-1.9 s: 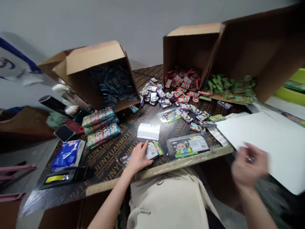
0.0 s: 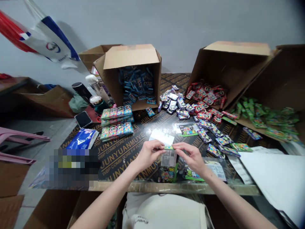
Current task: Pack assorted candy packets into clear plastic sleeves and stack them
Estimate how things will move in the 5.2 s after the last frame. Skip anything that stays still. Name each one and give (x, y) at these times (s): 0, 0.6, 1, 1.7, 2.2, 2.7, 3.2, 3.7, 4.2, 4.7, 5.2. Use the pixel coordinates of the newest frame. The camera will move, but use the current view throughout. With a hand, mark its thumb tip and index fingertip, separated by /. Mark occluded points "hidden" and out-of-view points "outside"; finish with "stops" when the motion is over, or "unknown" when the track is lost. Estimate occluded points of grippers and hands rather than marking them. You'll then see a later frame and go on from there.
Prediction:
stack of printed clear plastic sleeves: (168, 163) (155, 159) (157, 159) (157, 159) (167, 161) (167, 158) (170, 163) (168, 164) (166, 160) (162, 146) (158, 163)
stack of white plastic sleeves: (162, 139) (163, 140) (167, 137) stops
left hand: (166, 151)/(165, 152) (148, 141)/(147, 139) (165, 133)/(163, 135) (162, 134)/(160, 130) (153, 150)/(152, 147) (156, 149)/(155, 144) (166, 149)/(169, 148) (164, 148)/(164, 149) (162, 144)/(161, 141) (157, 167)/(155, 157) (159, 147)/(160, 146)
right hand: (179, 149)/(174, 148) (170, 138)/(171, 137) (174, 134)/(172, 134) (182, 128)/(182, 122) (179, 128)/(183, 119) (178, 156)/(183, 144) (182, 136)/(187, 118) (167, 144)/(167, 125) (171, 136)/(179, 120) (178, 133)/(184, 122) (166, 148)/(169, 131)

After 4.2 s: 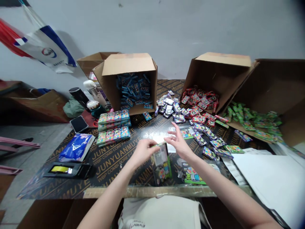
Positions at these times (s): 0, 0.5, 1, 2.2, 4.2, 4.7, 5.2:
stack of printed clear plastic sleeves: (162, 162) (159, 149) (155, 165) (152, 167) hidden hidden (153, 156)
left hand: (159, 147)/(157, 144) (153, 170)/(152, 160) (156, 150)/(157, 149) (152, 152)/(153, 152) (145, 149)/(144, 136) unknown
right hand: (167, 139)/(175, 123) (173, 136)/(179, 125) (163, 151)/(165, 134) (153, 145)/(156, 147) unknown

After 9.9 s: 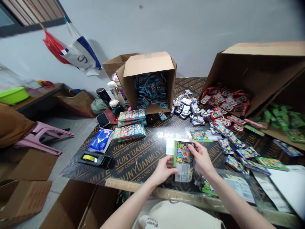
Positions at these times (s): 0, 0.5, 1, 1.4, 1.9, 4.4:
stack of printed clear plastic sleeves: (183, 162) (179, 168) (178, 170) (176, 171) (160, 157) (156, 166)
left hand: (181, 169)/(179, 160) (177, 147)/(179, 147) (180, 156)/(179, 155) (177, 161)/(179, 161) (144, 147)/(142, 147) (161, 157)/(161, 144)
right hand: (188, 146)/(186, 144) (191, 149)/(188, 146) (188, 157)/(185, 153) (187, 158)/(182, 156) (174, 152)/(173, 139) (173, 115)/(175, 106)

